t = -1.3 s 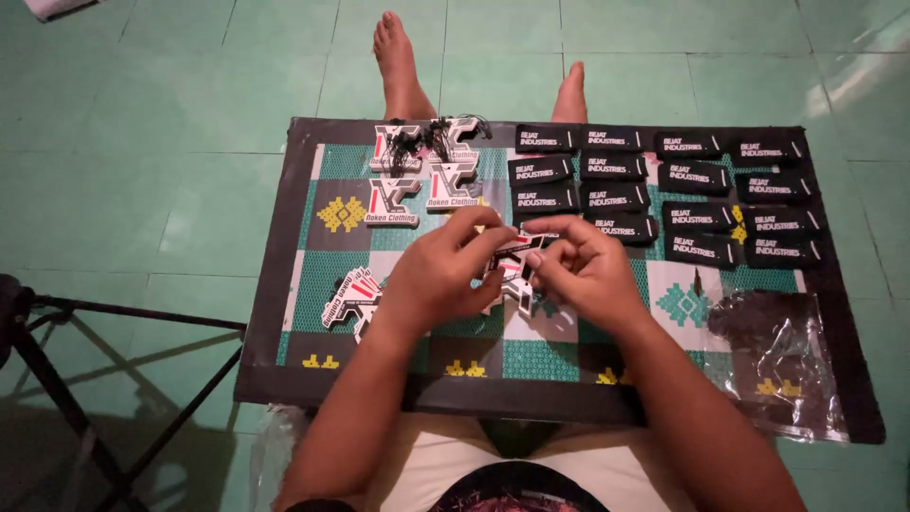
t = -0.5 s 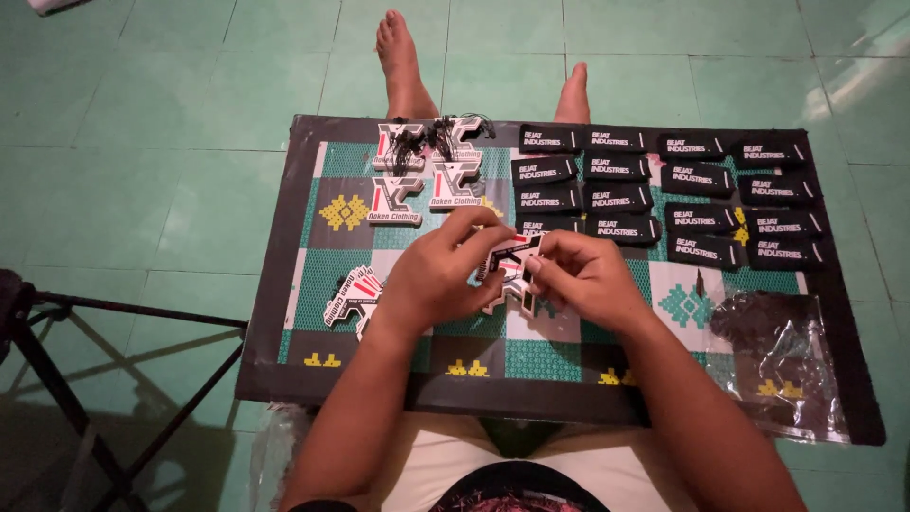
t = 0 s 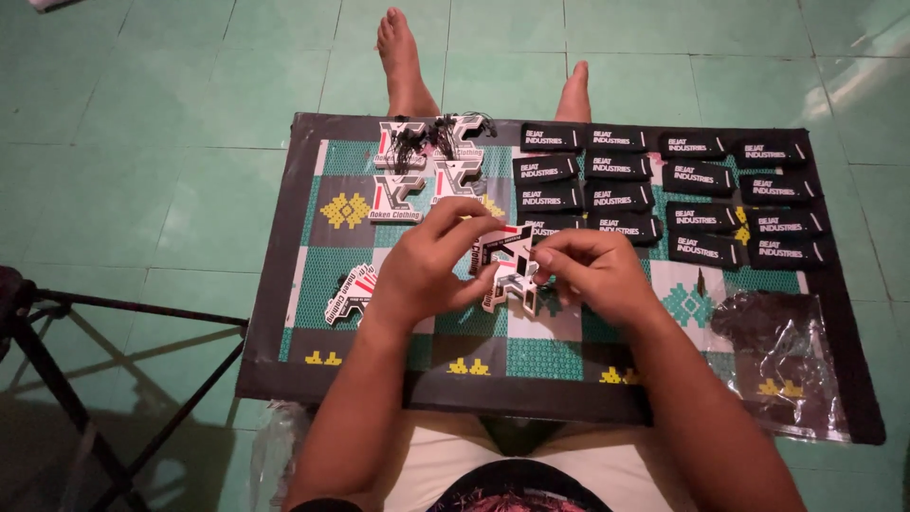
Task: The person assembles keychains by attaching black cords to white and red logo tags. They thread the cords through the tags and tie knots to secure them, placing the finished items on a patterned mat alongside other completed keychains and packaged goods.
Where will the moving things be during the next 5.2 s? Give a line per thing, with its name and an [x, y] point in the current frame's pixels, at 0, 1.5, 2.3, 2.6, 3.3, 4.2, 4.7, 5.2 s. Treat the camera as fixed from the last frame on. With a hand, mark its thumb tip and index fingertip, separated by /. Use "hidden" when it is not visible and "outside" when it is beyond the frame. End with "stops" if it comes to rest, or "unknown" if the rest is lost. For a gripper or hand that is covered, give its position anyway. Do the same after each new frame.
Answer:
white and red logo tag with black cord: [505, 249] [513, 237] [494, 219] [484, 212] [480, 218] [477, 222] [479, 224] [502, 261]
left hand: [495, 259]/[504, 224] [509, 243]/[502, 209] [489, 226]/[483, 195] [481, 222]/[473, 189] [473, 227]/[474, 194] [469, 232]/[474, 196] [467, 235]/[475, 197] [496, 286]/[496, 244]
right hand: [542, 254]/[534, 261] [536, 258]/[533, 267] [542, 249]/[535, 253] [545, 246]/[536, 249] [564, 231]/[558, 222] [566, 231]/[561, 221] [566, 237]/[563, 224] [588, 252]/[581, 244]

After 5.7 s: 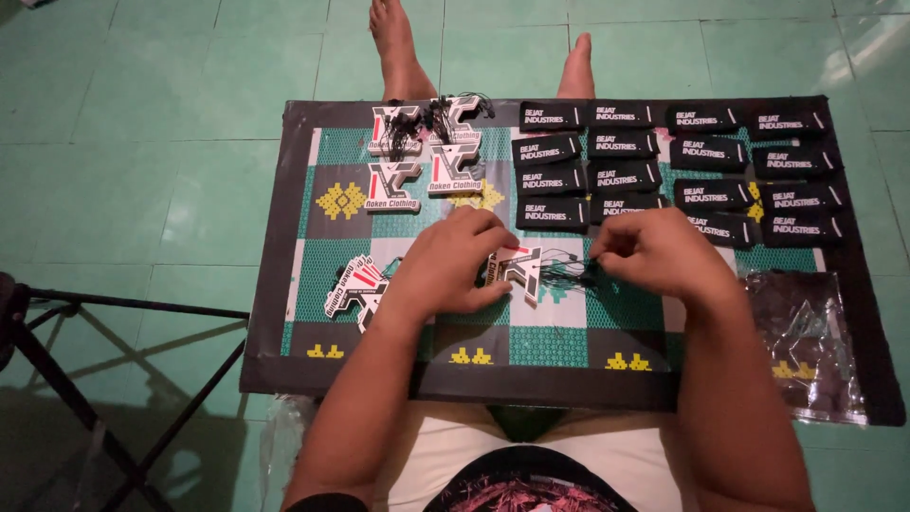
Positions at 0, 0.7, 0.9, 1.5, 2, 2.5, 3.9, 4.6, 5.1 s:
left hand: [507, 288]/[507, 249] [507, 291]/[507, 251] [507, 291]/[506, 251] [507, 291]/[506, 254] [507, 293]/[505, 254] [509, 292]/[507, 253] [366, 282]/[371, 245] [355, 313]/[361, 279] [353, 296]/[358, 267]
right hand: [602, 259]/[597, 259] [551, 297]/[552, 249] [558, 285]/[560, 274] [582, 290]/[583, 286] [586, 289]/[589, 286] [577, 295]/[581, 278] [525, 313]/[529, 264] [531, 299]/[529, 255] [530, 296]/[530, 258]

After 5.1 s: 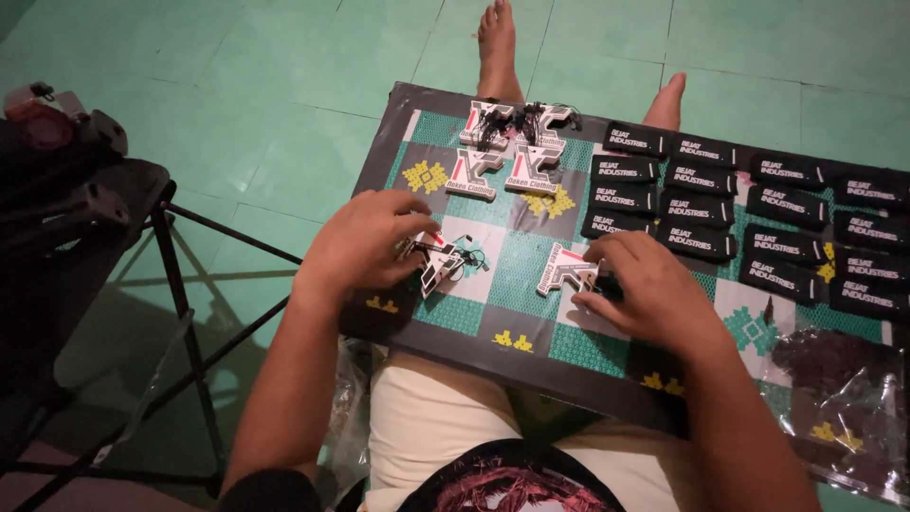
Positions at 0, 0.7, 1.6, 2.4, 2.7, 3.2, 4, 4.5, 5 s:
white and red logo tag with black cord: [437, 257] [531, 238] [572, 252] [583, 239] [571, 225] [546, 219] [576, 274] stops
left hand: [421, 258]/[432, 234] [511, 224]/[532, 212] [567, 225]/[581, 230] [569, 213]/[583, 212] [554, 203]/[572, 201] [522, 216]/[547, 195] [565, 284]/[565, 253] [568, 283]/[566, 254] [519, 250]/[521, 221]
right hand: [581, 297]/[589, 262] [551, 296]/[545, 256] [563, 282]/[571, 268] [573, 278]/[581, 251] [573, 281]/[569, 270] [590, 281]/[583, 276] [651, 291]/[649, 288] [651, 293]/[646, 273] [655, 281]/[653, 276]

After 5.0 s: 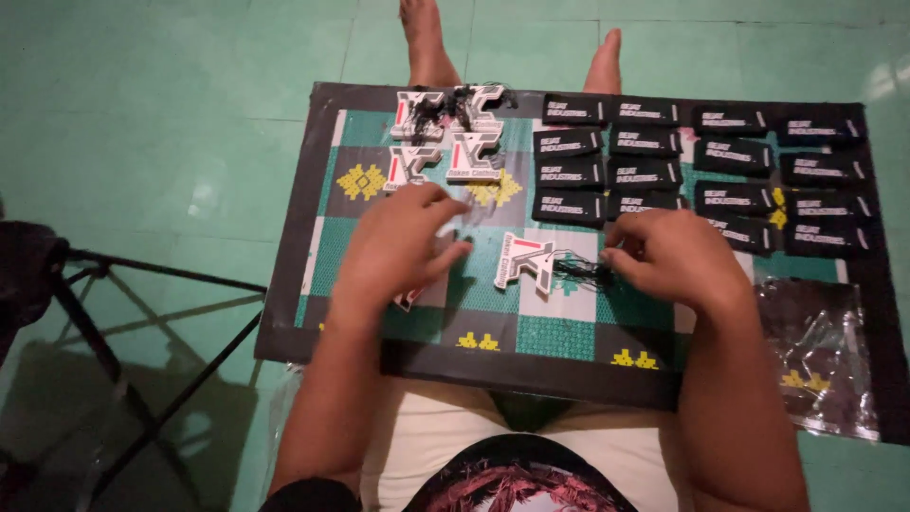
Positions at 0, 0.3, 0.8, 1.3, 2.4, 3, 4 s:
white and red logo tag with black cord: [397, 270] [406, 275] [411, 281] [434, 244] [543, 204] [543, 207] [512, 177]
left hand: [466, 245]/[465, 214] [391, 282]/[398, 250] [398, 296]/[403, 259] [442, 242]/[443, 223] [546, 199]/[551, 172] [551, 197]/[551, 173] [512, 164]/[509, 142]
right hand: [611, 254]/[608, 248] [608, 251]/[604, 242] [601, 252]/[601, 242] [592, 245]/[589, 226] [549, 236]/[546, 240] [535, 252]/[538, 247] [539, 246]/[536, 250]

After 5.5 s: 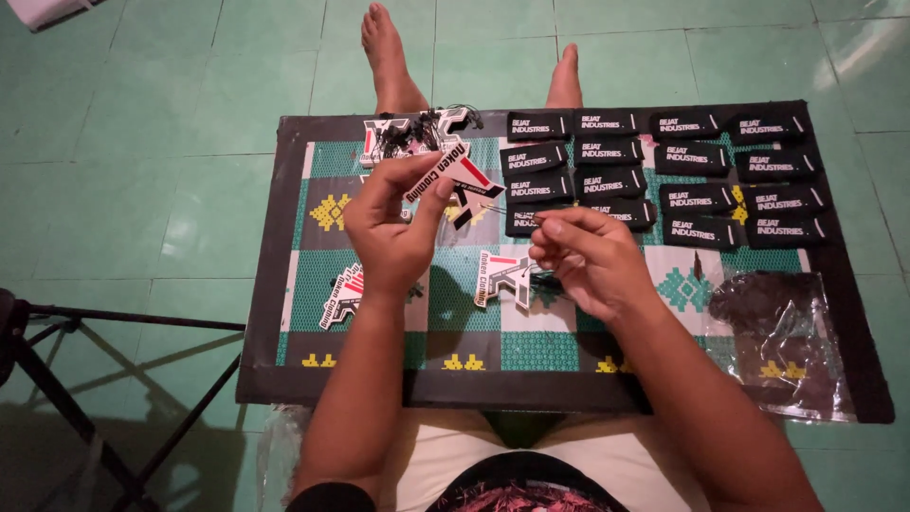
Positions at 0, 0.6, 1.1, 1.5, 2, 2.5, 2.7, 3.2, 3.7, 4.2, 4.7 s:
white and red logo tag with black cord: [458, 181] [460, 185] [474, 201] [494, 253] [501, 273] [507, 278] [509, 280] [512, 287] [513, 288] [514, 284] [505, 281]
left hand: [450, 178]/[436, 158] [445, 183]/[427, 173] [459, 204]/[461, 159] [489, 253]/[496, 226] [492, 272]/[495, 251] [506, 310]/[508, 253] [503, 296]/[503, 261] [504, 297]/[498, 265] [498, 294]/[500, 264] [496, 290]/[506, 263] [492, 286]/[503, 255]
right hand: [551, 225]/[543, 215] [562, 221]/[557, 208] [585, 211]/[582, 197] [587, 240]/[578, 231] [584, 266]/[576, 267] [581, 266]/[575, 264] [583, 270]/[577, 269] [585, 275]/[581, 273] [575, 279]/[570, 265] [527, 317]/[529, 270] [531, 298]/[527, 280]

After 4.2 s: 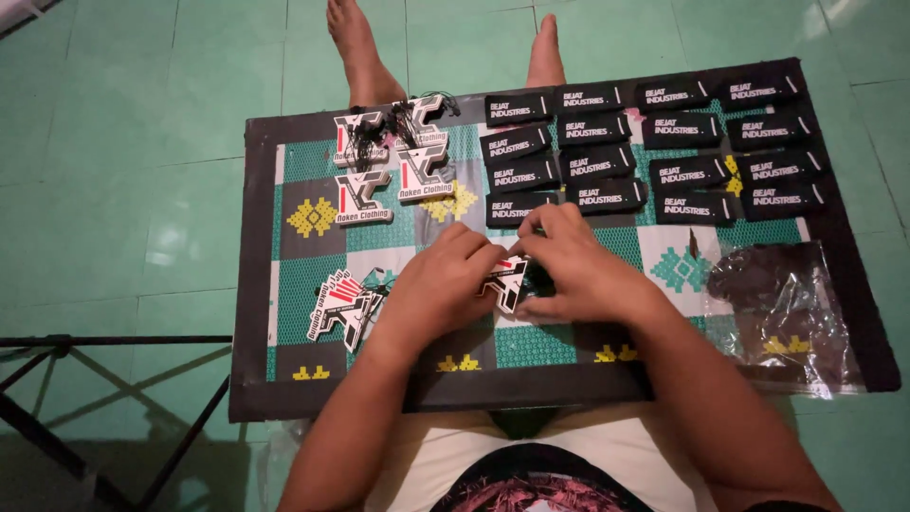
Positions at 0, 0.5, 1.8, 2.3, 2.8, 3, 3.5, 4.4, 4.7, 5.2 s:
white and red logo tag with black cord: [505, 280] [496, 278] [486, 266] [473, 250] hidden hidden hidden hidden hidden hidden
stack of white and red logo tags with black cords: [505, 282] [495, 279] [484, 268] [474, 249] [495, 233] [491, 230] [453, 266] [442, 260] [461, 258] [503, 266]
left hand: [487, 289]/[494, 260] [482, 285]/[490, 253] [476, 287]/[492, 246] [459, 255]/[483, 215] [485, 244]/[491, 207] [486, 268]/[473, 199] [494, 253]/[462, 229] [475, 252]/[469, 248] [481, 246]/[474, 231] [516, 248]/[522, 231]
right hand: [521, 313]/[519, 264] [523, 293]/[519, 274] [532, 260]/[543, 290] [524, 258]/[535, 276] [543, 228]/[531, 248] [540, 230]/[539, 255] [502, 270]/[502, 291] [509, 284]/[517, 284] [502, 282]/[506, 278] [479, 288]/[487, 244]

